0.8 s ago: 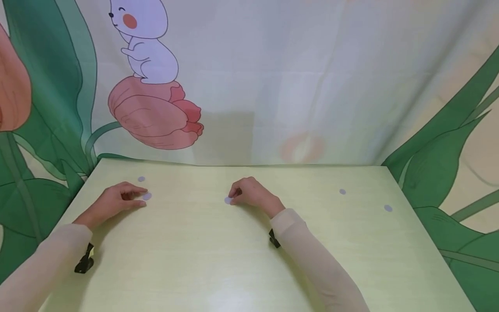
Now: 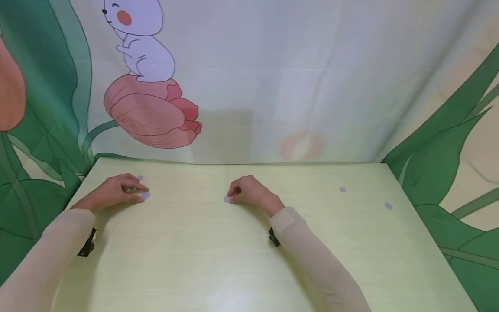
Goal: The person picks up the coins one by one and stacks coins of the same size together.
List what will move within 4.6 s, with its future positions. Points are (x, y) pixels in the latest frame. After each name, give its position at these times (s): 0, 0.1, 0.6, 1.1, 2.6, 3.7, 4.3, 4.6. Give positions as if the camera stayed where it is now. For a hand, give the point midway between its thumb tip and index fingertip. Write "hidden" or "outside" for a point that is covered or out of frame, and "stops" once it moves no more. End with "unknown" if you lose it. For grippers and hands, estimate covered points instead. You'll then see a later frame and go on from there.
large silver coin: (145, 195) (146, 195) (145, 196) (144, 194) (152, 189) (164, 186) (172, 187) (176, 189)
left hand: (153, 191) (153, 191) (153, 192) (153, 190) (158, 185) (170, 183) (176, 184) (180, 185)

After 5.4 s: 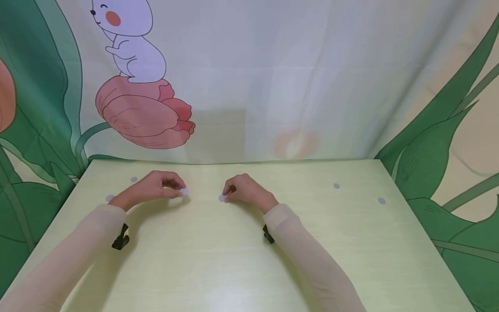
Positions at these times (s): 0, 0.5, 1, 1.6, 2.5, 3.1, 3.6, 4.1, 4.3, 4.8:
large silver coin: (184, 192) (188, 193) (191, 193) (196, 193) (208, 193) (213, 195) (216, 194) (219, 195) stops
left hand: (186, 188) (190, 189) (191, 189) (197, 190) (207, 190) (212, 191) (214, 191) (217, 192) stops

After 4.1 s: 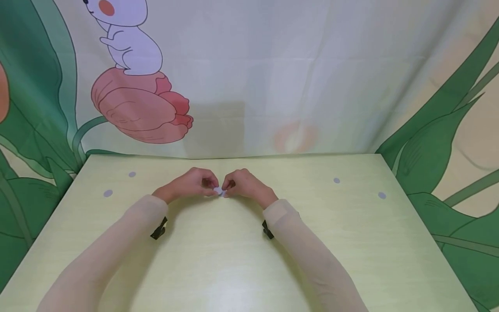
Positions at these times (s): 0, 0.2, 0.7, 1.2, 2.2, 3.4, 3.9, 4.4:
right hand: (222, 189) (222, 189) (222, 189) (222, 189) (223, 190) (233, 185) (248, 179) (256, 178)

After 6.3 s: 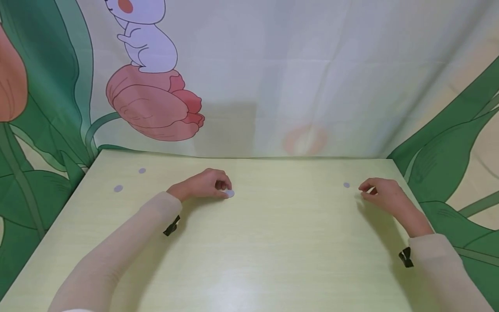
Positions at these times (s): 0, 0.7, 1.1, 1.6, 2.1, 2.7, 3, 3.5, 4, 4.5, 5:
large silver coin: (393, 202) (393, 202) (393, 202) (394, 202) (393, 201) (393, 200) (393, 200) (394, 198) (394, 194) (389, 192) (382, 191)
right hand: (343, 188) (369, 190) (371, 192) (370, 196) (371, 197) (371, 197) (371, 197) (372, 196) (373, 192) (369, 191) (361, 190)

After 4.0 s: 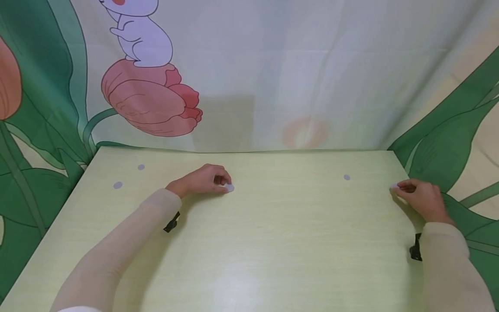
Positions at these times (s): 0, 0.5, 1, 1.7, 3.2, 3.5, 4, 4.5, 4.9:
large silver coin: (394, 186) (389, 184) (382, 184) (376, 183) (355, 179) (347, 179) (335, 178) (327, 178) (323, 178)
right hand: (373, 185) (369, 184) (362, 183) (356, 182) (339, 179) (331, 178) (321, 177) (314, 177) (310, 177)

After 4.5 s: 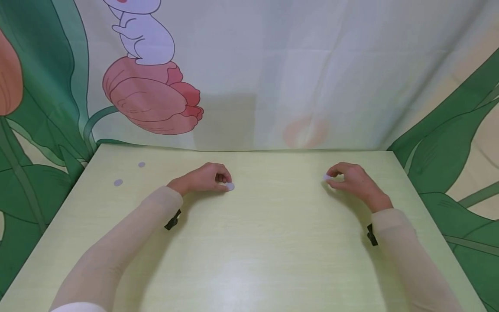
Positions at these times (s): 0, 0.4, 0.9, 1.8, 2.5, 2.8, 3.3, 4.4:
large silver coin: (327, 178) (323, 178) (314, 178) (293, 177) (281, 177) (274, 176) (265, 175) (248, 183)
right hand: (314, 177) (310, 177) (302, 177) (283, 176) (273, 176) (266, 176) (258, 175) (244, 183)

